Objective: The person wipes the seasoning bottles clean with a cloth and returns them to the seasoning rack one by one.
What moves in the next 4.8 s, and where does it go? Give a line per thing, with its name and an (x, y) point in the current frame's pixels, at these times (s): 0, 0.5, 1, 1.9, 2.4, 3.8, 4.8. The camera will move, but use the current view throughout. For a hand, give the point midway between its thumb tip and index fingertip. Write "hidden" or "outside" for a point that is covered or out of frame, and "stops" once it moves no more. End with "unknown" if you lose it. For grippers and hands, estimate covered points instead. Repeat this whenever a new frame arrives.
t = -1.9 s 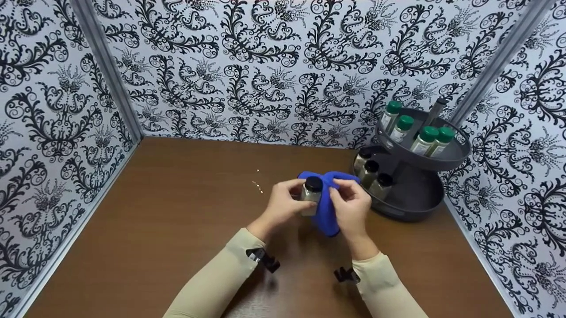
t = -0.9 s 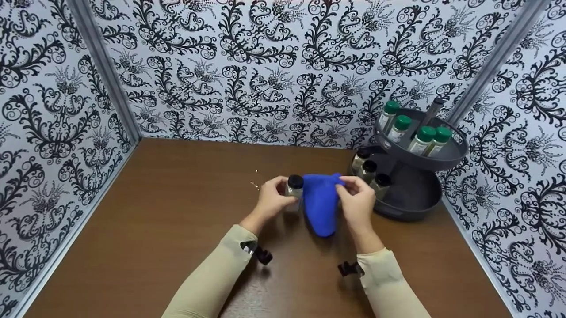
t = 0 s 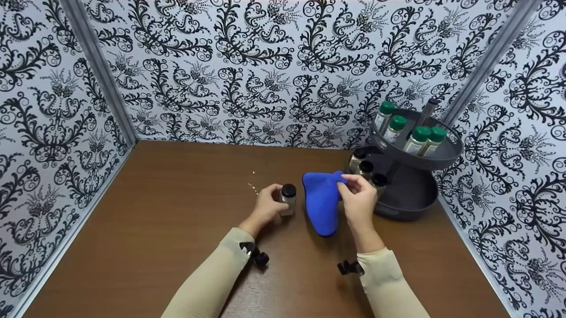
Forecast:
black-capped seasoning bottle: (287, 200) (287, 201) (292, 203) (301, 192) (309, 193) stops
blue cloth: (322, 201) (319, 203) (317, 205) (320, 207) (324, 205) (316, 213) (328, 203)
left hand: (288, 202) (289, 197) (293, 205) (305, 196) (314, 196) stops
right hand: (342, 182) (340, 183) (336, 185) (333, 186) (330, 185) (327, 191) (334, 185)

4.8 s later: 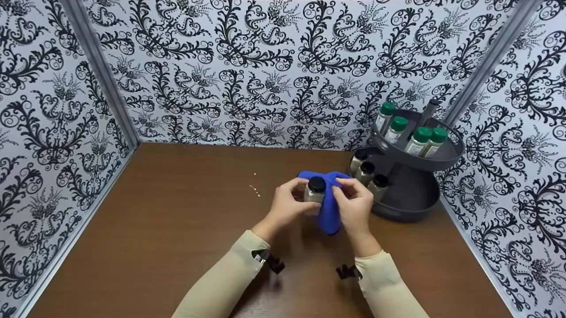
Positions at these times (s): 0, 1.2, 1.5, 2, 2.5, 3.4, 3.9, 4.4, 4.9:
black-capped seasoning bottle: (314, 194) (315, 195) (309, 191) (305, 184) (315, 195) (299, 190) (293, 200) stops
blue cloth: (329, 204) (331, 204) (317, 214) (305, 223) (330, 204) (319, 210) (332, 199) (330, 202) (325, 205)
left hand: (318, 197) (318, 199) (314, 193) (309, 186) (319, 197) (302, 193) (293, 203) stops
right hand: (335, 187) (337, 186) (326, 193) (318, 201) (337, 185) (336, 190) (353, 181) (350, 181) (344, 183)

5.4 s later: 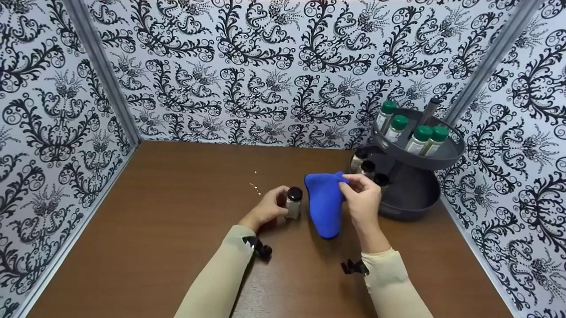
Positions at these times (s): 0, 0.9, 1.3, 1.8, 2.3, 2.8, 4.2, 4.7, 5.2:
black-capped seasoning bottle: (294, 202) (311, 193) (300, 179) (312, 192) (308, 187) (308, 187) (315, 194) (312, 188) (299, 177)
blue cloth: (325, 203) (324, 205) (302, 227) (326, 208) (314, 218) (315, 216) (328, 202) (321, 211) (310, 214)
left hand: (293, 207) (315, 197) (304, 182) (315, 195) (314, 189) (313, 189) (320, 196) (317, 191) (303, 180)
right hand: (343, 182) (330, 187) (312, 204) (336, 186) (325, 192) (324, 192) (339, 185) (330, 189) (326, 191)

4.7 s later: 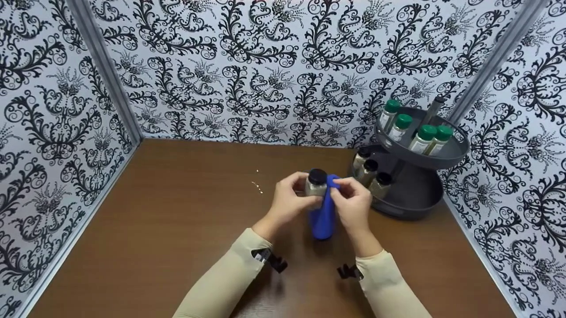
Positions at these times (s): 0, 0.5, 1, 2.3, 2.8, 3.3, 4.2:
black-capped seasoning bottle: (315, 187) (302, 176) (302, 176) (302, 179) (302, 177) (308, 182) (302, 176)
blue cloth: (324, 210) (313, 213) (301, 216) (304, 213) (304, 217) (317, 211) (305, 215)
left hand: (320, 190) (306, 178) (306, 178) (305, 181) (304, 180) (311, 185) (304, 181)
right hand: (334, 188) (329, 190) (323, 194) (327, 192) (325, 194) (334, 188) (326, 192)

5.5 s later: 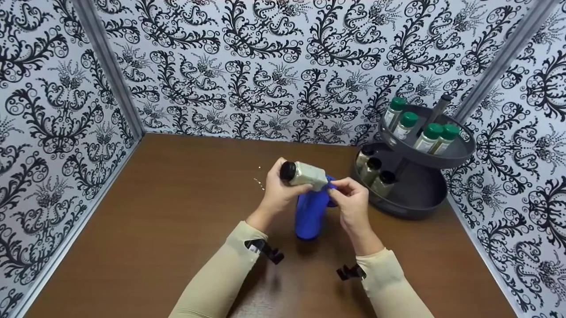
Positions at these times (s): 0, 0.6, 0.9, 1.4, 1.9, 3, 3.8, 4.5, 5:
black-capped seasoning bottle: (303, 175) (310, 182) (305, 177) (306, 177) (310, 181) (309, 181) (304, 176) (303, 175) (283, 163)
blue cloth: (311, 210) (323, 207) (307, 214) (327, 207) (316, 212) (312, 214) (319, 209) (318, 211) (314, 220)
left hand: (305, 182) (312, 189) (306, 183) (306, 184) (311, 187) (309, 188) (305, 183) (304, 183) (286, 168)
right hand: (331, 189) (341, 185) (330, 191) (341, 185) (338, 184) (333, 188) (336, 186) (337, 187) (311, 209)

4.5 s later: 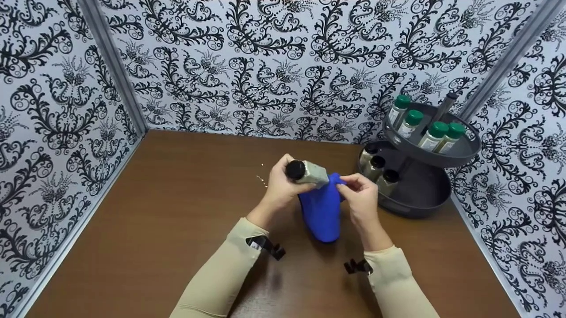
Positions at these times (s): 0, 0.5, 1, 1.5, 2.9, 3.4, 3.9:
black-capped seasoning bottle: (307, 173) (287, 161) (290, 162) (306, 175) (379, 171) (381, 173) (388, 178)
left hand: (308, 181) (289, 166) (292, 168) (309, 180) (380, 174) (383, 177) (390, 180)
right hand: (340, 185) (314, 207) (366, 201) (412, 208) (394, 203) stops

